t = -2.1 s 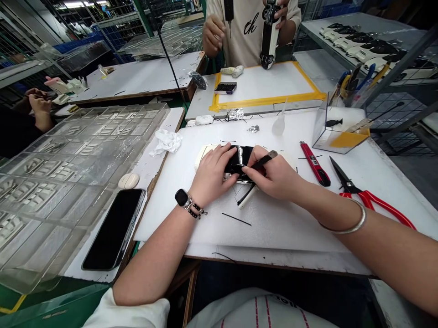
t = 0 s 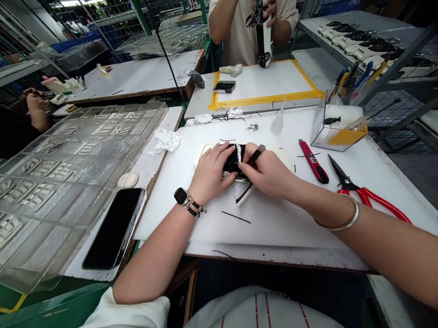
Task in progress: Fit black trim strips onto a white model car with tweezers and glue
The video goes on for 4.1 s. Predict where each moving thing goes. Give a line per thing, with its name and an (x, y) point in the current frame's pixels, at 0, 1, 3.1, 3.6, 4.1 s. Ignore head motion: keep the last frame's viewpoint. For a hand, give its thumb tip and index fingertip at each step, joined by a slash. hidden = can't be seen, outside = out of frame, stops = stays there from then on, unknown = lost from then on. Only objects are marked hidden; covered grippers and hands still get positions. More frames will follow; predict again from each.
black metal tweezers: (252, 159) (265, 152) (428, 105) (405, 118) hidden
left hand: (234, 172)/(237, 149) (234, 172)/(235, 148) (200, 152)/(200, 136) (198, 155)/(202, 140) (199, 157)/(203, 144)
right hand: (243, 165)/(249, 164) (248, 159)/(255, 159) (397, 95)/(405, 86) (385, 105)/(385, 96) unknown

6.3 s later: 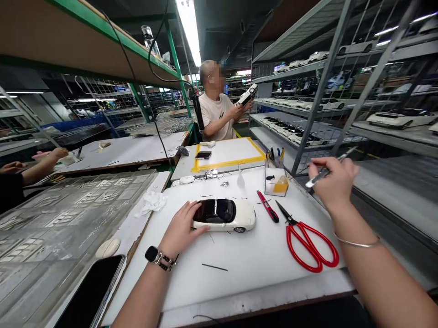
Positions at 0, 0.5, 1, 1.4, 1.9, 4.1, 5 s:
white model car: (220, 215) (221, 216) (221, 217) (220, 215) (217, 231) (229, 217) (192, 179)
black metal tweezers: (328, 169) (316, 169) (315, 180) (314, 181) (311, 178) (301, 188) (293, 189)
left hand: (208, 225)/(202, 204) (203, 227)/(200, 204) (207, 226)/(201, 201) (207, 229)/(215, 196) (233, 234)/(210, 205) (239, 249)/(241, 228) (183, 192)/(191, 184)
right hand: (311, 167)/(312, 163) (301, 166)/(301, 163) (298, 177)/(300, 169) (300, 175)/(300, 169) (298, 177)/(298, 171) (286, 190)/(285, 184) (282, 186)/(278, 185)

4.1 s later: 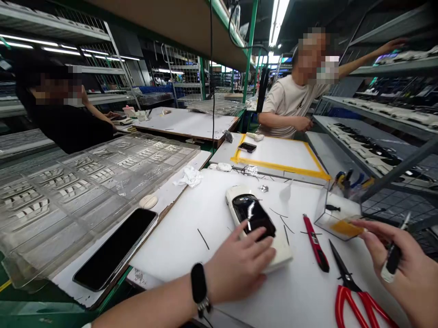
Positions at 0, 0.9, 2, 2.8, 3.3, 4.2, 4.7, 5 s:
white model car: (256, 223) (228, 166) (304, 134) stops
black metal tweezers: (396, 248) (378, 242) (365, 235) (351, 239) (356, 240) (347, 240) (342, 239) (341, 232)
left hand: (267, 274)/(277, 252) (219, 177)/(228, 172) (348, 258)/(338, 256) (319, 239)/(319, 247) (331, 244)/(346, 240) (325, 248)/(337, 241) (334, 248)/(342, 242) unknown
right hand: (363, 237)/(360, 226) (360, 229)/(348, 222) (357, 250)/(341, 219) (429, 230)/(413, 232) (407, 229)/(396, 236) (397, 230)/(384, 238) unknown

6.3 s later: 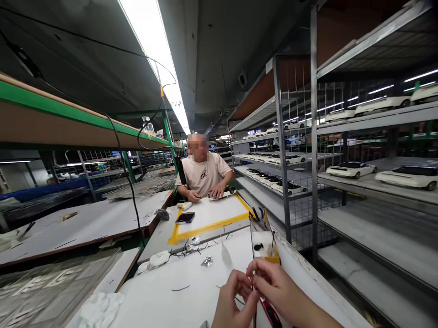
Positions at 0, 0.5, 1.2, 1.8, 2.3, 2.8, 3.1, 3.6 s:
black metal tweezers: (254, 296) (259, 307) (259, 325) (261, 324) (262, 310) (260, 303) (263, 305) (277, 326)
left hand: (257, 290)/(251, 291) (258, 291)/(254, 297) (264, 299)/(252, 305) (269, 301)/(256, 307) (264, 292)/(262, 296) (261, 291)/(262, 292) (262, 290)/(262, 290) (263, 292)/(262, 296)
right hand: (255, 279)/(250, 282) (257, 284)/(253, 286) (253, 270)/(257, 277) (256, 274)/(257, 267) (260, 266)/(259, 261) (259, 264)/(257, 259) (259, 267)/(257, 262) (259, 277)/(255, 271)

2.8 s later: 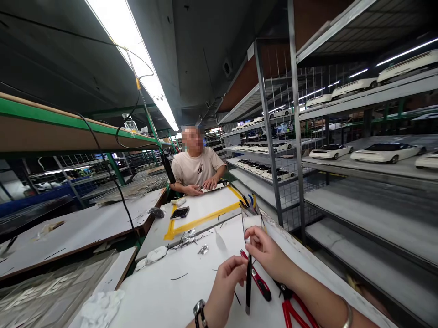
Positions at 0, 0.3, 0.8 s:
black metal tweezers: (248, 276) (251, 277) (263, 292)
right hand: (247, 244)/(245, 240) (247, 246)/(245, 242) (247, 255)/(244, 250)

